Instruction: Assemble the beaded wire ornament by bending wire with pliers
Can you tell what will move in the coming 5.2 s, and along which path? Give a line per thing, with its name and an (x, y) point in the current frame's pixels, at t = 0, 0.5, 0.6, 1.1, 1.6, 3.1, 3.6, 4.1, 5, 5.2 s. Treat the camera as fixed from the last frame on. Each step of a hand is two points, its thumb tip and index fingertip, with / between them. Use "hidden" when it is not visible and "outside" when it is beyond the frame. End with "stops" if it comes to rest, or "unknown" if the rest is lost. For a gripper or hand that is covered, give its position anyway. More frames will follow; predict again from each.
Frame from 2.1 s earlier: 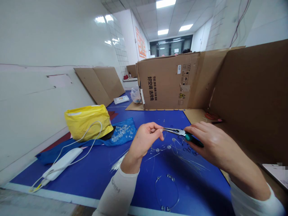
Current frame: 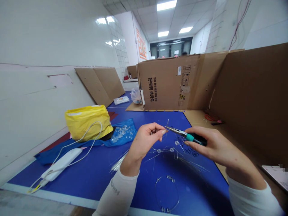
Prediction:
green and black needle-nose pliers: (189, 137) (190, 138) (191, 138) (194, 137) (192, 139) (210, 127) (215, 135) (219, 143) (227, 143) (227, 143)
wire ornament with clear beads: (165, 142) (166, 142) (165, 141) (165, 140) (166, 140) (165, 140) (164, 137) (165, 137) (175, 148) (173, 147)
left hand: (166, 131)/(167, 132) (166, 131)/(166, 133) (165, 131)/(165, 134) (165, 131)/(166, 134) (166, 132)/(166, 134) (165, 128)/(166, 129) (163, 124)/(161, 126) (164, 125)/(164, 127) (176, 137)/(175, 139) (175, 137)/(174, 141)
right hand: (186, 141)/(183, 136) (187, 143)/(183, 136) (188, 143)/(184, 136) (191, 142)/(187, 134) (191, 143)/(186, 136) (207, 129)/(212, 131) unknown

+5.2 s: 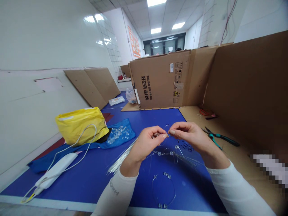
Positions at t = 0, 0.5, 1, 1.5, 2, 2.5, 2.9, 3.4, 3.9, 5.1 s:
right hand: (170, 132)/(170, 136) (170, 132)/(170, 134) (170, 130)/(168, 132) (173, 131)/(170, 133) (171, 131)/(168, 130) (171, 130)/(170, 132) (169, 130)/(170, 133) (168, 129)/(168, 130) (169, 129)/(168, 130) (166, 130)/(166, 131)

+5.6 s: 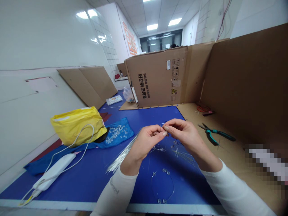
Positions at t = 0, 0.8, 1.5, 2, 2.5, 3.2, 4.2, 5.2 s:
green and black needle-nose pliers: (213, 133) (213, 133) (213, 133) (211, 133) (208, 129) (190, 109) (170, 136) (170, 136)
wire ornament with clear beads: (161, 142) (161, 142) (161, 135) (158, 131) (156, 130) (156, 132) (157, 138) (156, 140)
left hand: (168, 132)/(165, 137) (169, 133)/(164, 139) (163, 127)/(162, 129) (159, 122)/(159, 125) (156, 122)/(156, 125) (155, 122)/(154, 126) (153, 124)/(151, 127) (155, 126)/(153, 130)
right hand: (164, 127)/(164, 129) (163, 128)/(163, 129) (187, 120)/(186, 120) (209, 137)/(212, 132) unknown

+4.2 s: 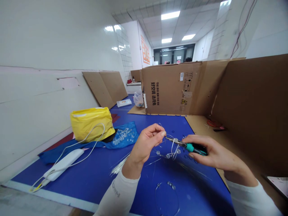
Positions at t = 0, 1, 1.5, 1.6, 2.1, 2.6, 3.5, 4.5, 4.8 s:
green and black needle-nose pliers: (189, 147) (186, 148) (187, 149) (187, 149) (187, 149) (190, 150) (198, 141) (216, 158) (222, 159)
wire ornament with clear beads: (167, 147) (166, 149) (167, 149) (167, 149) (166, 149) (165, 153) (164, 146) (166, 139) (168, 141)
left hand: (167, 132)/(163, 135) (168, 135)/(165, 138) (169, 135)/(165, 139) (169, 136)/(165, 140) (168, 136)/(165, 139) (169, 137)/(165, 141) (167, 134)/(163, 139) (163, 142)/(172, 140) (165, 142)/(173, 142)
right hand: (189, 153)/(181, 145) (191, 152)/(183, 146) (192, 152)/(183, 146) (192, 152)/(183, 147) (191, 152)/(183, 147) (196, 152)/(188, 146) (204, 148)/(190, 138) (198, 158)/(190, 152) (203, 159)/(194, 151)

